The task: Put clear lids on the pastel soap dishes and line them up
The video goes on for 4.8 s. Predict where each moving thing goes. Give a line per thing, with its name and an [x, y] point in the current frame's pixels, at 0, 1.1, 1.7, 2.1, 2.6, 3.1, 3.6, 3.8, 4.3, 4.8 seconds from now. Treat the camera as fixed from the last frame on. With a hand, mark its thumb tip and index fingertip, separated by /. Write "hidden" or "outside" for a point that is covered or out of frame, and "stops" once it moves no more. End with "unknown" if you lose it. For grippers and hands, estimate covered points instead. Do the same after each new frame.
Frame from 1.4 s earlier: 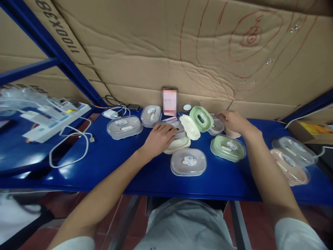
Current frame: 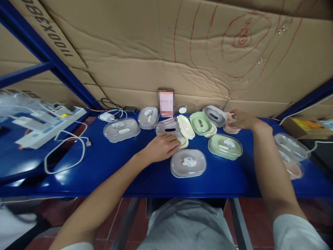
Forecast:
lavender soap dish insert: [188, 164] [188, 164] [188, 164] [188, 164] [197, 161] [201, 162] [211, 112] [214, 114] [214, 112] [211, 103]
clear lid with sticker: [189, 161] [192, 160] [190, 140] [183, 130] hidden hidden hidden hidden hidden hidden
green soap dish insert: [225, 148] [225, 148] [225, 148] [217, 143] [211, 133] [200, 122] [200, 125] stops
clear lid with sticker: [227, 144] [227, 144] [228, 133] [241, 143] stops
left hand: [180, 146]/[178, 147] [189, 177]/[198, 156] [190, 152]/[194, 139] [190, 142]/[191, 132] [201, 163]/[200, 152] [198, 176]/[204, 171] [205, 120]/[210, 117] [210, 118]/[212, 115] [212, 114]/[214, 111] [209, 104]/[212, 102]
right hand: [228, 124]/[230, 113] [230, 124]/[225, 119] [224, 137]/[216, 133] [218, 152]/[211, 142] [218, 141]/[211, 132] [216, 133]/[209, 130] [211, 136]/[226, 116] [212, 133]/[227, 114] [213, 130]/[225, 112] [217, 129]/[218, 114]

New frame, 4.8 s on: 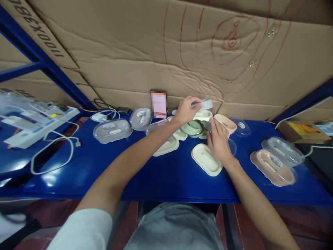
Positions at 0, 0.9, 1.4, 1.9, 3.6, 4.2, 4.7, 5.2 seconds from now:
lavender soap dish insert: [202, 106] [189, 108] stops
clear lid with sticker: [231, 147] [231, 149] [240, 133] [220, 124] hidden hidden hidden hidden
cream soap dish tray: [207, 160] [207, 163] [205, 162] [207, 154] [223, 123] stops
pink soap dish insert: [273, 168] [273, 168] [273, 168] [273, 168] [204, 156] [203, 156] [203, 155] [208, 156]
clear lid with sticker: [275, 165] [275, 165] [275, 165] [275, 165] [203, 156] [208, 151] [208, 156] [208, 156]
lavender soap dish insert: [113, 131] [113, 131] [113, 131] [113, 131] [119, 134] [123, 137] [127, 139] [125, 136]
clear lid with sticker: [112, 128] [112, 128] [112, 128] [112, 128] [116, 130] [121, 133] [125, 136] [123, 134]
left hand: [201, 106]/[203, 104] [197, 172]/[201, 172] [196, 169]/[200, 169] [194, 162]/[201, 162] [122, 134]/[119, 123] unknown
right hand: [208, 132]/[210, 116] [230, 152]/[231, 142] [242, 143]/[245, 131] [221, 153]/[218, 138] [212, 165]/[208, 152] [208, 168]/[202, 158] [209, 166]/[201, 158] [222, 165]/[216, 158]

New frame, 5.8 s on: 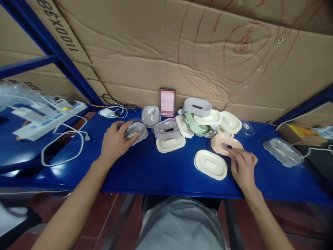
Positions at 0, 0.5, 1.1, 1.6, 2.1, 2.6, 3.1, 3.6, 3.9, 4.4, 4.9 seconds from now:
pink soap dish insert: [227, 145] [217, 145] stops
cream soap dish tray: [210, 165] [207, 165] [229, 141] stops
lavender soap dish insert: [136, 132] [135, 132] [137, 144] [141, 158] [157, 165] [171, 149] [170, 149] [169, 151] stops
clear lid with sticker: [135, 129] [134, 129] [135, 140] [128, 138] [135, 139] stops
cream soap dish tray: hidden hidden hidden hidden [152, 186] [148, 158] stops
lavender soap dish insert: [151, 117] [151, 117] [151, 117] [151, 117] [151, 117] [151, 117] [151, 117] [151, 117] [142, 117] [143, 116] [141, 114]
clear lid with sticker: [151, 112] [151, 112] [151, 112] [151, 112] [151, 112] [151, 112] [150, 112] [132, 110] [129, 111] hidden hidden
left hand: [139, 133]/[133, 122] [139, 134]/[132, 123] [137, 138]/[134, 130] [133, 141]/[129, 131] [146, 176]/[139, 155] [134, 166]/[140, 159] [159, 122]/[150, 111] [137, 111]/[132, 111] [131, 114]/[130, 111] [135, 114]/[134, 110] [130, 111]/[131, 109]
right hand: [233, 157]/[227, 149] [214, 178]/[209, 174] [205, 164]/[199, 156] [147, 176]/[141, 162] [152, 185]/[154, 169] [164, 163]/[160, 154] [160, 167]/[156, 157] [156, 143]/[151, 133] [144, 127]/[144, 120] [140, 125]/[142, 119] [137, 119]/[141, 117]

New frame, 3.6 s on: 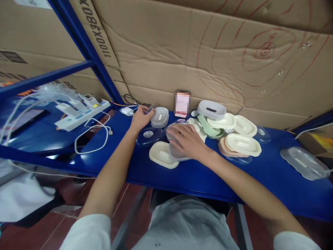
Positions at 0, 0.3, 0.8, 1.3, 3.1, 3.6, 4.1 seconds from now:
lavender soap dish insert: [305, 165] [305, 165] [305, 165] [305, 165] hidden [257, 140] [162, 115]
clear lid with sticker: [307, 161] [307, 161] [307, 161] [307, 161] hidden [264, 140] [167, 109]
left hand: [154, 111]/[149, 110] [149, 113]/[148, 110] [152, 114]/[151, 110] [148, 110]/[149, 109] [159, 113]/[162, 111] [157, 142]/[155, 128] [157, 109]/[154, 98]
right hand: [171, 141]/[168, 132] [160, 125]/[160, 120] [155, 124]/[157, 119] [154, 118]/[156, 116] unknown

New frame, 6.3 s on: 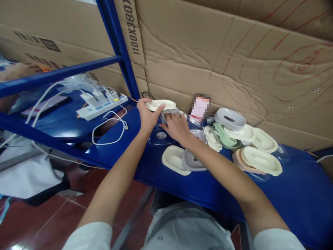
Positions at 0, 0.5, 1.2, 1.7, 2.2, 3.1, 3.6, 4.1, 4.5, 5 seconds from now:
lavender soap dish insert: [196, 160] [196, 160] [199, 157] [202, 171] [206, 178] [205, 177] [207, 178] [206, 179] [207, 179] [209, 179]
clear lid with sticker: [162, 137] [162, 137] [162, 137] [162, 137] [162, 137] [167, 146] [205, 171] [206, 175] [207, 175] [209, 175]
cream soap dish tray: [175, 160] [175, 160] [178, 160] [195, 186] [200, 191] hidden hidden hidden hidden hidden
lavender soap dish insert: [171, 116] [170, 118] [176, 120] stops
cream soap dish tray: [163, 106] [178, 108] [183, 111] stops
right hand: [161, 124]/[165, 116] [195, 146]/[191, 135] [234, 176]/[227, 168] [218, 184]/[212, 176] [219, 199]/[209, 188] [213, 197]/[207, 187] [215, 197]/[225, 177] [214, 195]/[216, 178] [215, 195]/[217, 178] [218, 195]/[220, 181]

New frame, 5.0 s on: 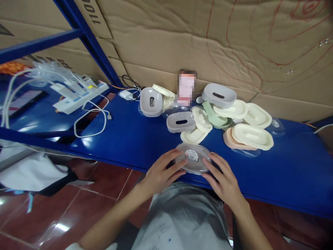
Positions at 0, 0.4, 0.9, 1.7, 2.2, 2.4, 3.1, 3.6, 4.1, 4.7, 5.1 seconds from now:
lavender soap dish insert: [193, 160] [193, 161] [193, 160] [221, 168] [286, 166] [288, 153] stops
clear lid with sticker: [192, 156] [193, 156] [193, 156] [223, 165] [289, 164] [289, 150] stops
lavender soap dish insert: [151, 101] [151, 101] [151, 101] [151, 101] [151, 101] [151, 101] [151, 101] [150, 131] [150, 145] [187, 155] [186, 155]
cream soap dish tray: [194, 136] [194, 136] [194, 136] [194, 136] [194, 136] [194, 136] [185, 156] [185, 156] [186, 156] hidden hidden
left hand: [183, 172]/[188, 161] [184, 171]/[189, 155] [185, 172]/[188, 153] [182, 170]/[185, 154] [182, 166]/[188, 155] [191, 164]/[196, 148] [178, 169]/[181, 162] [154, 137]/[150, 131] [145, 157]/[151, 151] [184, 169]/[189, 162] [182, 169]/[186, 161]
right hand: [206, 174]/[204, 161] [209, 173]/[209, 160] [202, 175]/[203, 160] [230, 184]/[232, 170] [282, 177]/[302, 165] [275, 163]/[308, 155] [203, 167]/[196, 155] [201, 169]/[197, 158] [202, 170]/[198, 156] [198, 170]/[193, 161] [196, 170]/[192, 161]

